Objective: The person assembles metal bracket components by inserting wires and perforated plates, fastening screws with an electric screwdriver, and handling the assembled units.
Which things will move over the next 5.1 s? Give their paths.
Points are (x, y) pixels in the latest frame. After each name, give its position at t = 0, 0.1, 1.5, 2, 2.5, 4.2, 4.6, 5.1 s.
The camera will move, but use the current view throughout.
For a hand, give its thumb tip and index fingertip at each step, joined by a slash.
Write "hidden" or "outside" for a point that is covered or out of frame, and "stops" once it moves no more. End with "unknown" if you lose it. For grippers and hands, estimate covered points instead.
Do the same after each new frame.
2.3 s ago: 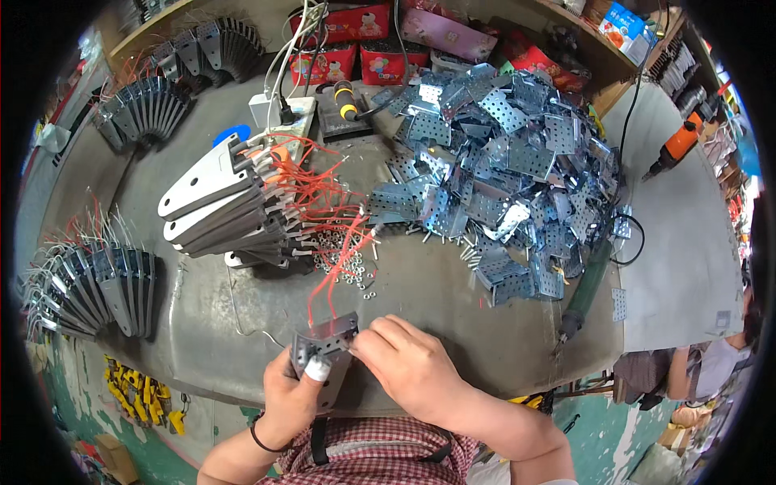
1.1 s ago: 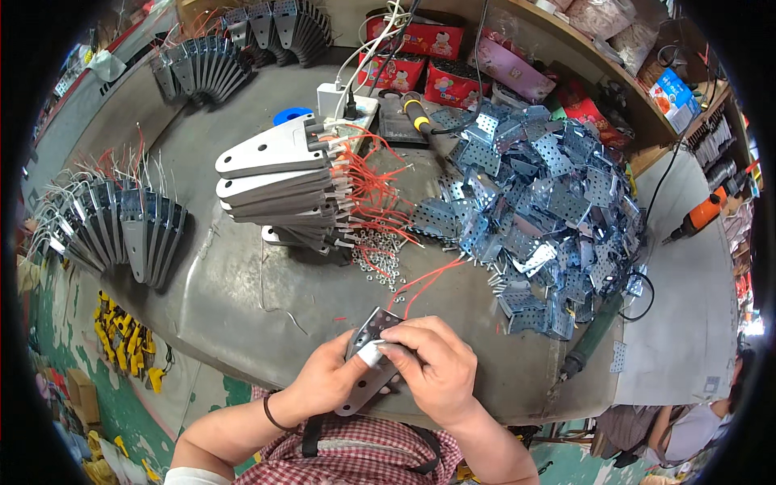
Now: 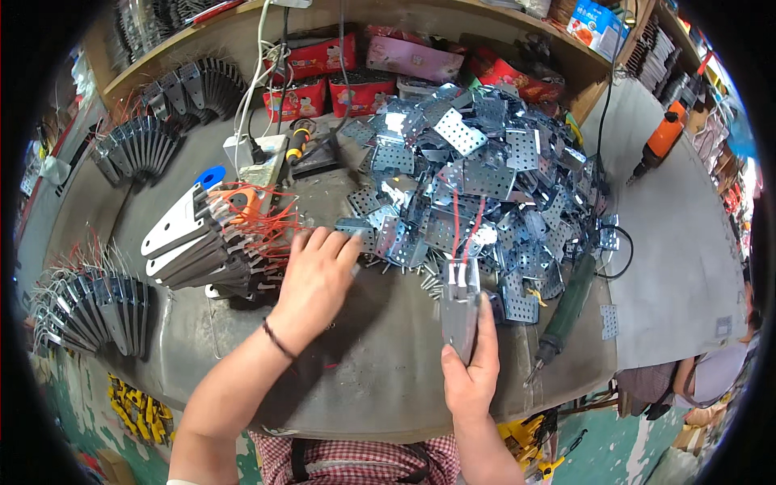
dark green electric screwdriver: (569, 303) (569, 303) (569, 303) (569, 294) (494, 381) stops
grey tapered plate with red wires: (460, 320) (465, 326) (389, 406) (362, 407) (368, 411) stops
perforated metal bracket: (470, 279) (478, 288) (389, 372) (363, 380) (373, 373) stops
perforated metal bracket: hidden hidden (368, 374) (349, 378) (360, 373) stops
left hand: (360, 280)/(365, 249) (344, 272)/(355, 252) (379, 401)/(367, 391) (351, 404)/(348, 406) (355, 402)/(353, 403) (350, 401)/(330, 385) (352, 407)/(344, 393) (361, 416)/(357, 391)
right hand: (447, 349)/(475, 299) (451, 354)/(484, 307) (379, 433)/(395, 382) (554, 317)/(581, 290) (549, 363)/(529, 342) (546, 370)/(531, 346) (544, 370)/(527, 349) (539, 372)/(527, 346)

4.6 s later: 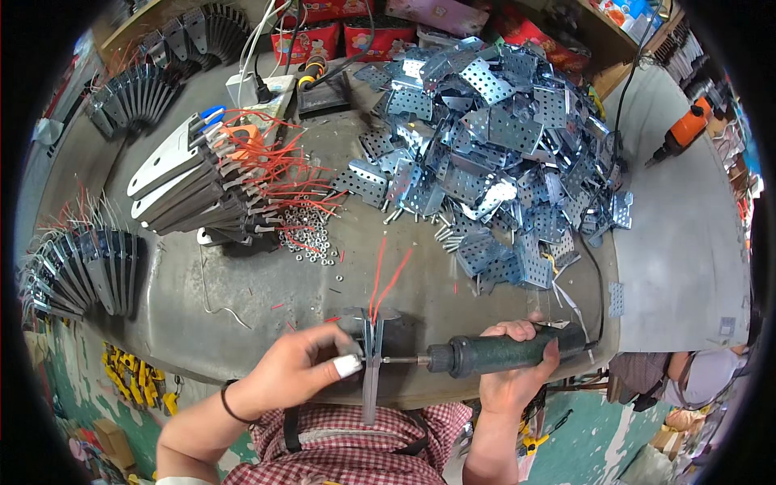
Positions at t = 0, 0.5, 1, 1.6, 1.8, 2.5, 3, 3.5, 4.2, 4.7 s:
dark green electric screwdriver: (501, 353) (501, 347) (500, 343) (498, 339) (515, 355) (506, 360) (502, 361) (506, 359) (597, 297) hidden
grey tapered plate with red wires: (371, 376) (373, 371) (365, 373) (359, 376) (389, 397) (379, 337) (375, 336) (370, 336) (372, 344) (145, 283)
perforated metal bracket: (380, 333) (380, 330) (373, 330) (366, 329) (413, 419) (383, 390) (379, 389) (377, 388) (374, 383) (143, 245)
perforated metal bracket: (365, 333) (368, 331) (356, 334) (351, 336) (370, 423) (368, 389) (366, 388) (363, 390) (359, 383) (125, 256)
left hand: (354, 369)/(345, 353) (363, 380)/(360, 351) (355, 380)/(337, 343) (351, 380)/(345, 342) (361, 417)/(366, 372) (349, 355)/(335, 338) (359, 364)/(345, 347) (370, 378)/(349, 362) (358, 354)/(369, 333) (168, 302)/(143, 302)
right hand: (557, 342)/(540, 317) (552, 343)/(541, 315) (550, 340)/(536, 308) (537, 333)/(528, 305) (569, 348)/(554, 316) (561, 355)/(549, 323) (556, 355)/(543, 328) (553, 358)/(545, 329) (607, 275)/(598, 273) (481, 201)/(475, 190)

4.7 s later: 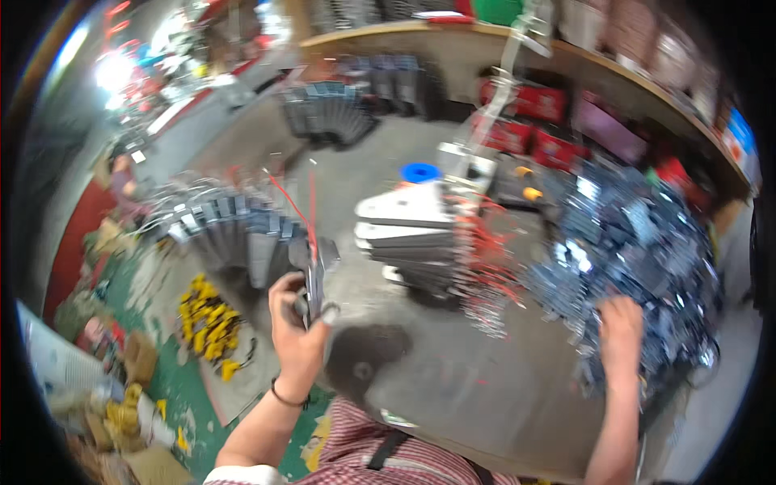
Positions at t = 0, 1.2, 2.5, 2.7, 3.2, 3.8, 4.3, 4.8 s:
grey tapered plate with red wires: (400, 204) (427, 225) (456, 418) (458, 410) (456, 398) (456, 397) (440, 403) (499, 418)
perforated metal bracket: hidden (583, 345) (469, 390) (473, 379) (467, 369) (465, 369) (457, 360) (514, 363)
left hand: (330, 313)/(303, 302) (402, 256)/(428, 213) (457, 397)/(470, 396) (461, 389)/(474, 383) (457, 383)/(470, 370) (454, 385)/(461, 365) (437, 381)/(452, 362) (485, 423)/(501, 377)
right hand: (604, 317)/(603, 307) (580, 365)/(591, 337) (556, 370)/(560, 360) (561, 358)/(564, 353) (542, 370)/(544, 360) (482, 385)/(494, 364) (477, 390)/(480, 376) (496, 404)/(504, 378)

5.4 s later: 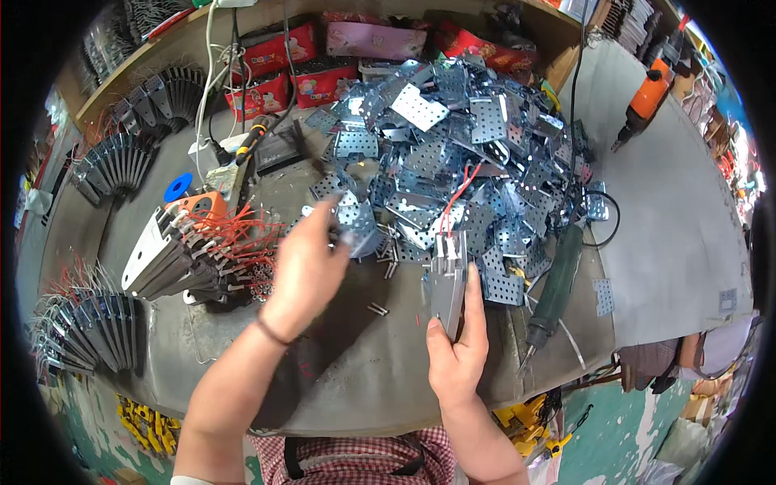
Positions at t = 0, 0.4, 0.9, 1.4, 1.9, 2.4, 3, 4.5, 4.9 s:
dark green electric screwdriver: (558, 283) (558, 283) (558, 283) (558, 283) (558, 283) (538, 333) (491, 375) (466, 374) (465, 378)
grey tapered plate with red wires: (449, 291) (431, 325) (367, 423) (370, 407) (353, 405) (332, 413) (340, 412) stops
perforated metal bracket: (460, 255) (440, 285) (365, 375) (366, 374) (354, 369) (338, 379) (345, 374) stops
perforated metal bracket: (355, 227) (338, 368) (341, 390) (342, 379) (341, 372) (325, 381) (335, 375) stops
left hand: (344, 238)/(336, 197) (330, 385)/(329, 358) (328, 386)/(321, 366) (345, 387)/(324, 373) (340, 394)/(336, 397) (318, 399)/(314, 401) (327, 396)/(325, 397) (290, 353)/(279, 343) (317, 397)/(296, 387)
right hand: (435, 323)/(466, 273) (419, 357)/(448, 302) (371, 447)/(371, 377) (364, 433)/(378, 382) (438, 368)/(447, 342) (542, 363)/(541, 308) (525, 359)/(509, 321) (526, 357)/(511, 326) (528, 358)/(510, 334)

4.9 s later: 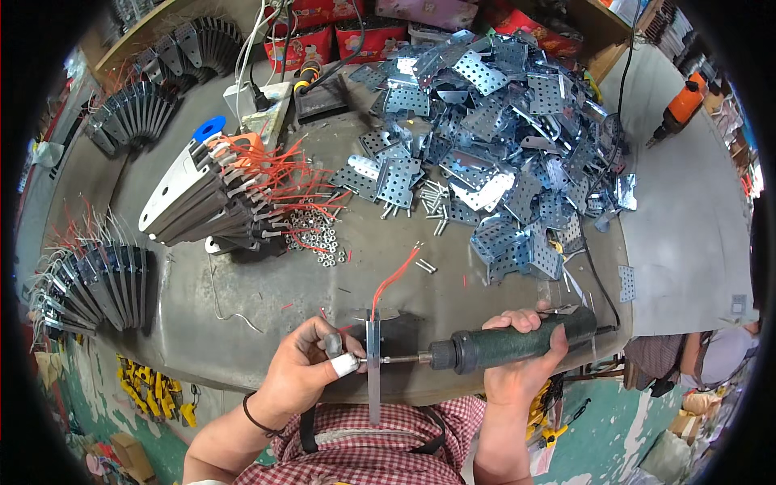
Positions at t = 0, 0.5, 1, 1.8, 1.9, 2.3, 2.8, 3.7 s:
grey tapered plate with red wires: (373, 373) (378, 376) (378, 374) (371, 377) (371, 378) (369, 376) (386, 336) (381, 334)
perforated metal bracket: (380, 335) (381, 336) (382, 332) (377, 336) (377, 336) (373, 333) (397, 386) (391, 383)
perforated metal bracket: (367, 335) (369, 337) (371, 334) (363, 343) (362, 342) (360, 339) (384, 387) (379, 385)
left hand: (353, 360)/(330, 348) (364, 381)/(363, 350) (367, 382)/(365, 354) (359, 384)/(349, 341) (358, 384)/(351, 340) (361, 382)/(353, 338) (358, 395)/(374, 375) (366, 362)/(349, 346)
right hand: (566, 328)/(548, 303) (563, 330)/(552, 304) (565, 329)/(554, 301) (549, 326)/(541, 295) (549, 325)/(538, 295) (546, 322)/(537, 297) (569, 337)/(557, 306) (564, 333)/(551, 308)

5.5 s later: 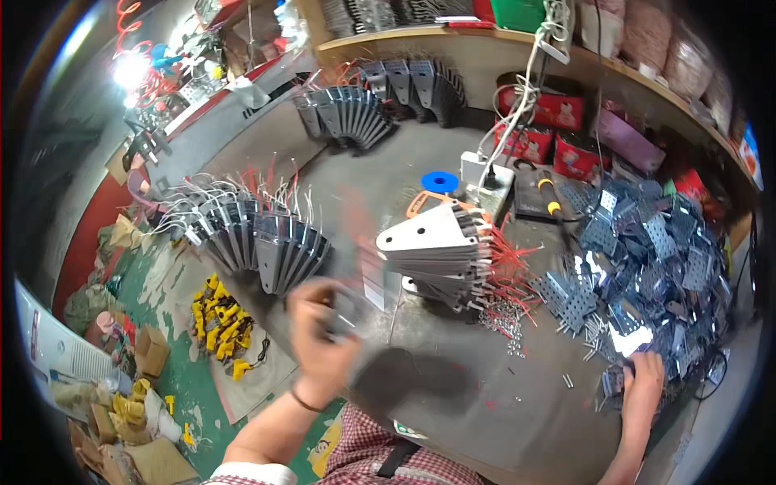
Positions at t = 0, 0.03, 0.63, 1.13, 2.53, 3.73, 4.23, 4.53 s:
grey tapered plate with red wires: (344, 318) (307, 294) hidden hidden hidden hidden hidden hidden
perforated metal bracket: (356, 310) (321, 288) hidden hidden hidden hidden hidden hidden
perforated metal bracket: (336, 312) (299, 288) hidden hidden hidden hidden hidden hidden
grey tapered plate with red wires: (422, 230) (422, 230) (422, 230) (457, 352) (474, 444) (475, 440) (476, 431) (489, 438)
perforated metal bracket: (616, 382) (613, 380) (545, 421) hidden (619, 424) stops
perforated metal bracket: hidden hidden hidden (598, 366) (494, 409) (489, 417) (498, 391) (517, 397)
left hand: (368, 335)/(338, 330) (329, 304)/(298, 305) (402, 254)/(411, 201) (440, 353)/(450, 317) (487, 422)/(498, 418) (471, 422)/(481, 418) (473, 408)/(491, 393) (483, 424)/(494, 400)
right hand: (628, 371)/(633, 360) (626, 369)/(630, 360) (562, 416)/(568, 410) (616, 363)/(621, 358) (517, 421)/(526, 413) (502, 435)/(521, 418) (505, 419)/(511, 403) (497, 418)/(504, 406)

